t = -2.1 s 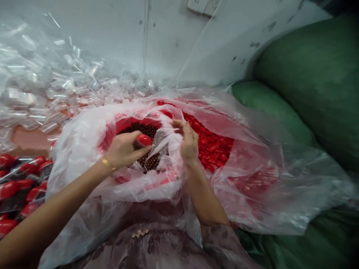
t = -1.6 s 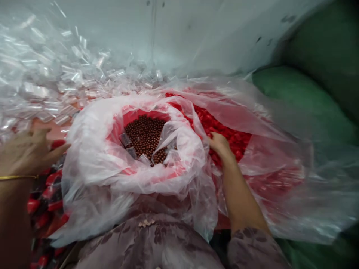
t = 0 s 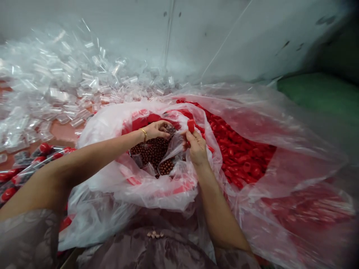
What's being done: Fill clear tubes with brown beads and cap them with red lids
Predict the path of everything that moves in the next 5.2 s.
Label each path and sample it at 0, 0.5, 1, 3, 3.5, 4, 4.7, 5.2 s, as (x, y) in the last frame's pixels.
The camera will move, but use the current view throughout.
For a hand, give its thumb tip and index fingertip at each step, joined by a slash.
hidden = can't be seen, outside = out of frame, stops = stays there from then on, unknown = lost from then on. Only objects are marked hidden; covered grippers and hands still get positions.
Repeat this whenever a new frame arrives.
clear plastic tube: (168, 131) (167, 137) (169, 141) (155, 120) (162, 130) (161, 134) (168, 154) (131, 143)
red lid: (191, 126) (188, 139) (174, 139) (154, 137) (159, 123) (158, 131) (166, 155) (136, 141)
left hand: (171, 138)/(173, 129) (168, 150)/(168, 139) (167, 153)/(169, 142) (155, 125)/(152, 117) (162, 136)/(157, 131) (163, 141)/(157, 138) (169, 162)/(162, 160) (155, 150)/(151, 145)
right hand: (187, 132)/(182, 135) (177, 138)/(178, 135) (177, 143)/(176, 141) (149, 149)/(152, 149) (162, 127)/(155, 118) (162, 140)/(154, 126) (163, 122)/(151, 123) (212, 123)/(203, 122)

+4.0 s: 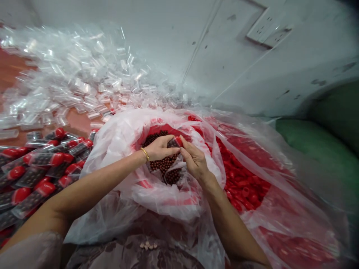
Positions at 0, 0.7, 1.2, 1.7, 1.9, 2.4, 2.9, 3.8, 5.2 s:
clear plastic tube: (173, 143) (175, 163) (156, 148) hidden hidden hidden hidden hidden hidden
red lid: (179, 141) (180, 164) (161, 146) hidden hidden hidden hidden hidden hidden
clear plastic tube: hidden hidden hidden (153, 165) (156, 156) (161, 154) (178, 154) (184, 153) (178, 157)
red lid: hidden hidden hidden hidden (205, 150) (193, 150) (195, 150) (190, 149) (183, 156)
left hand: (184, 151)/(177, 147) (181, 172)/(174, 168) (177, 158)/(172, 152) (129, 147)/(132, 138) (152, 161)/(152, 164) (157, 157)/(155, 155) (181, 157)/(180, 155) (189, 162)/(185, 157) (178, 163)/(177, 158)
right hand: (181, 149)/(176, 135) (184, 133)/(169, 131) (226, 144)/(216, 141) unknown

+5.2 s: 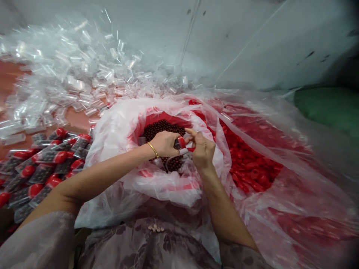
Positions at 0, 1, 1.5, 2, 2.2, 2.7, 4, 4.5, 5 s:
clear plastic tube: (160, 163) (160, 163) (160, 163) (161, 150) (164, 148) (160, 145) (175, 139) (179, 147) (178, 140)
red lid: hidden hidden hidden hidden (196, 138) (189, 139) (185, 136) (191, 148) (195, 141)
right hand: (197, 132)/(182, 130) (241, 149)/(240, 146) (246, 155)/(243, 153) unknown

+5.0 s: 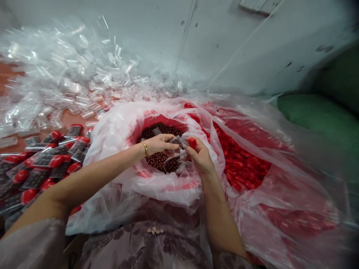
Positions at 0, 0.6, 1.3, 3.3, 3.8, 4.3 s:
red lid: (191, 143) (183, 138) (184, 143) hidden hidden hidden
clear plastic tube: (156, 131) (156, 131) (156, 131) hidden (162, 144) (179, 130)
red lid: hidden hidden (195, 149) (189, 138) (190, 138) (199, 135)
right hand: (185, 146)/(185, 142) (185, 144)/(182, 134) (205, 134)/(188, 140) (189, 138)/(183, 137) (191, 139)/(185, 139) (197, 136)/(191, 136)

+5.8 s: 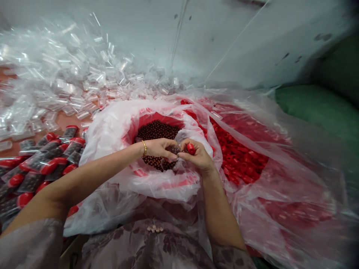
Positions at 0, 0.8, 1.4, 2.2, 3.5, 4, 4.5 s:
clear plastic tube: (174, 149) (172, 144) (172, 141) (176, 152) hidden hidden hidden
red lid: (190, 149) (182, 139) (178, 137) (183, 151) (177, 156) hidden hidden
left hand: (180, 162)/(179, 154) (177, 151)/(176, 148) (176, 147)/(173, 144) (180, 160)/(173, 156) (174, 159)/(169, 154) unknown
right hand: (178, 154)/(182, 151) (185, 138)/(179, 140) (179, 142)/(174, 133) (193, 122)/(172, 121) (183, 126)/(164, 125) (230, 146)/(224, 141) (239, 152)/(240, 148)

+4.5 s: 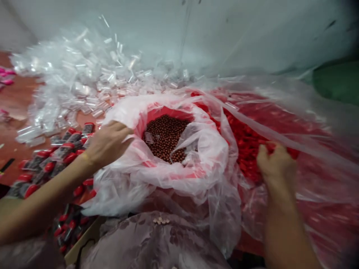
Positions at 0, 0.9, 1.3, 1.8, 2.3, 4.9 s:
clear plastic tube: (149, 137) (171, 138) (181, 119) (175, 129) (179, 133) hidden
red lid: (270, 147) (211, 131) (214, 128) (204, 129) (187, 129) hidden
pile of red-capped bead tubes: (53, 161) (53, 161) (53, 161) (53, 161) (53, 161) (71, 171)
left hand: (130, 138)/(130, 136) (177, 139)/(173, 140) (187, 124)/(184, 119) (182, 133)/(178, 130) (183, 142)/(182, 136) (70, 151)/(75, 141)
right hand: (258, 145)/(259, 141) (206, 131)/(202, 126) (208, 129)/(206, 124) (200, 129)/(199, 124) (192, 126)/(183, 128) (87, 187)/(72, 151)

